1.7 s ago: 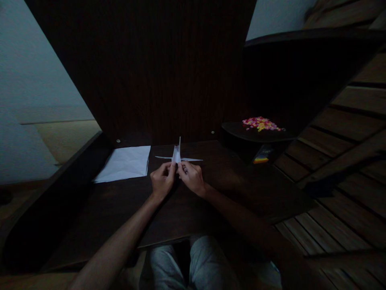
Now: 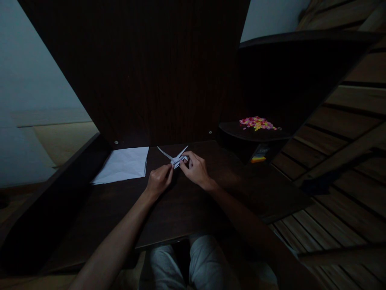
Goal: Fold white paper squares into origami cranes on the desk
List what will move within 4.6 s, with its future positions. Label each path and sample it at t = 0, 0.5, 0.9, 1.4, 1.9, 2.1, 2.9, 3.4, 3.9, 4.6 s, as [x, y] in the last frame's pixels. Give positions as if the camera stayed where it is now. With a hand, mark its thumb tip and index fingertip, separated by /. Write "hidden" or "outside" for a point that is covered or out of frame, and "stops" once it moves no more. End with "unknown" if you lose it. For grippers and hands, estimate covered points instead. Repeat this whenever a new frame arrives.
white origami crane: [176, 161] [177, 162] [177, 162] [175, 160] [176, 157] [184, 152] [209, 140] stops
left hand: [173, 169]/[174, 167] [174, 170]/[175, 170] [174, 171]/[177, 170] [172, 165]/[174, 165] [175, 169]/[176, 163] [174, 169]/[175, 167] [173, 169]/[171, 175] [168, 166]/[167, 170] [149, 165]/[145, 165] [139, 164]/[137, 167]
right hand: [182, 161]/[180, 157] [183, 160]/[184, 160] [185, 159]/[183, 159] [183, 159]/[183, 153] [182, 152]/[182, 159] [189, 149]/[189, 153] [210, 141]/[213, 141] [213, 132]/[216, 136] [183, 159]/[187, 168] [182, 164]/[188, 174]

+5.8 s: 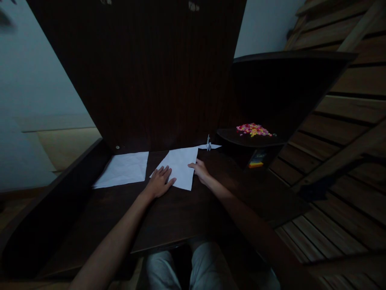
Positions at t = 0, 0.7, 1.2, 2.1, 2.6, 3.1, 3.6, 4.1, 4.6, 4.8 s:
white paper square: [177, 167] [175, 171] [176, 170] [172, 171] [173, 169] [180, 172] [183, 175] [182, 184] [179, 181] [177, 179]
left hand: [174, 179]/[172, 170] [169, 173]/[164, 157] [174, 178]/[174, 170] [167, 174]/[156, 158] [168, 174]/[155, 156] [170, 175]/[174, 170] [168, 180]/[176, 170] [176, 182]/[175, 184] [175, 182]/[174, 178] [172, 179]/[171, 175]
right hand: [188, 165]/[187, 161] [174, 179]/[173, 170] [175, 180]/[174, 169] [178, 179]/[180, 166] [182, 172]/[181, 164] [184, 168]/[184, 165] [183, 168]/[184, 167] [180, 174]/[181, 175] [183, 181]/[180, 178] [187, 177]/[185, 176]

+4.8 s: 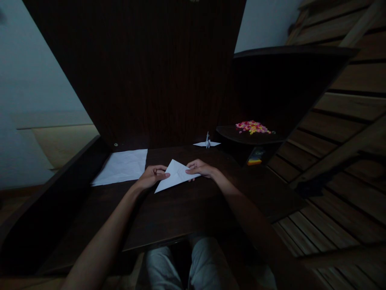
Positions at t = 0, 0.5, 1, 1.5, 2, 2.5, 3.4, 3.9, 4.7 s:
white paper square: [176, 176] [175, 174] [178, 167] [179, 165] [183, 168] [174, 163] [176, 169] stops
left hand: [171, 176]/[170, 172] [172, 177]/[173, 173] [177, 172]/[176, 167] [171, 167]/[172, 167] [167, 170]/[173, 165] [167, 165]/[163, 157] [179, 173]/[178, 172] [177, 170]/[177, 172] [173, 166]/[174, 174]
right hand: [186, 174]/[184, 173] [188, 160]/[188, 160] [178, 167]/[177, 166] [180, 167]/[178, 162] [186, 162]/[182, 162] [182, 167]/[181, 158] [177, 163]/[181, 173] [182, 159]/[183, 170] [176, 170]/[176, 170]

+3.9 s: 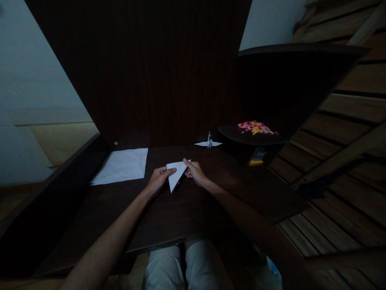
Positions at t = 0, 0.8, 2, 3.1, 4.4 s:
white paper square: [176, 173] [178, 172] [177, 162] [174, 157] [177, 166]
left hand: [178, 170]/[178, 172] [174, 166]/[175, 174] [174, 166]/[168, 159] [173, 170]/[172, 171] [180, 175]/[175, 162]
right hand: [183, 159]/[184, 170] [177, 170]/[177, 170] [179, 165]/[181, 166] [189, 153]/[185, 158] [178, 172]/[178, 169]

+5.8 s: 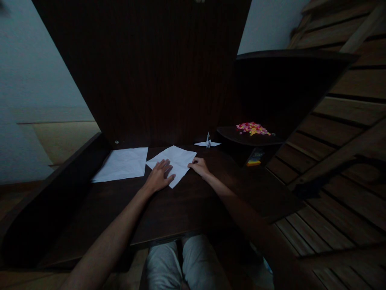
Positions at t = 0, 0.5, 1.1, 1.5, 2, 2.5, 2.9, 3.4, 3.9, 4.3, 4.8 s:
left hand: [174, 175]/[173, 166] [178, 181]/[177, 169] [178, 181]/[177, 169] [177, 182]/[175, 166] [171, 176]/[175, 169] [171, 176]/[176, 171] [172, 173]/[173, 165] [177, 179]/[177, 168] [179, 185]/[180, 171] [179, 185]/[180, 171] [178, 179]/[180, 170]
right hand: [188, 165]/[190, 165] [184, 169]/[184, 160] [184, 170]/[178, 164] [186, 174]/[174, 167] [180, 175]/[175, 170] [178, 178]/[173, 169] [178, 178]/[173, 168] [181, 178]/[176, 167] [181, 171]/[177, 163] [181, 171]/[178, 165] [181, 170]/[178, 166]

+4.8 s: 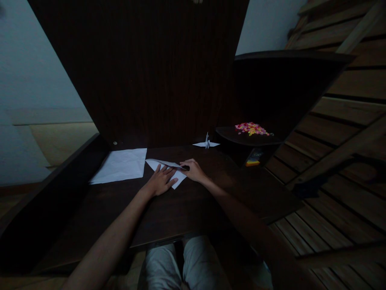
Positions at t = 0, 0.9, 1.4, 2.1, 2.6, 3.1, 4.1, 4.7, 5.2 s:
white paper square: [170, 171] [172, 168] [179, 168] [181, 168] [180, 167] [179, 167] [178, 169] stops
left hand: [178, 180]/[179, 171] [160, 165]/[148, 154] [175, 179]/[173, 163] [176, 180]/[174, 169] [177, 178]/[172, 167] [172, 175]/[172, 168] [173, 178]/[168, 159] [172, 174]/[172, 166] [172, 175]/[173, 167]
right hand: [180, 170]/[177, 167] [181, 171]/[185, 164] [181, 170]/[186, 162] [186, 165]/[191, 156] [188, 161]/[185, 164] [184, 168]/[184, 162] [176, 183]/[173, 176] [179, 184]/[173, 177] [184, 164]/[180, 160]

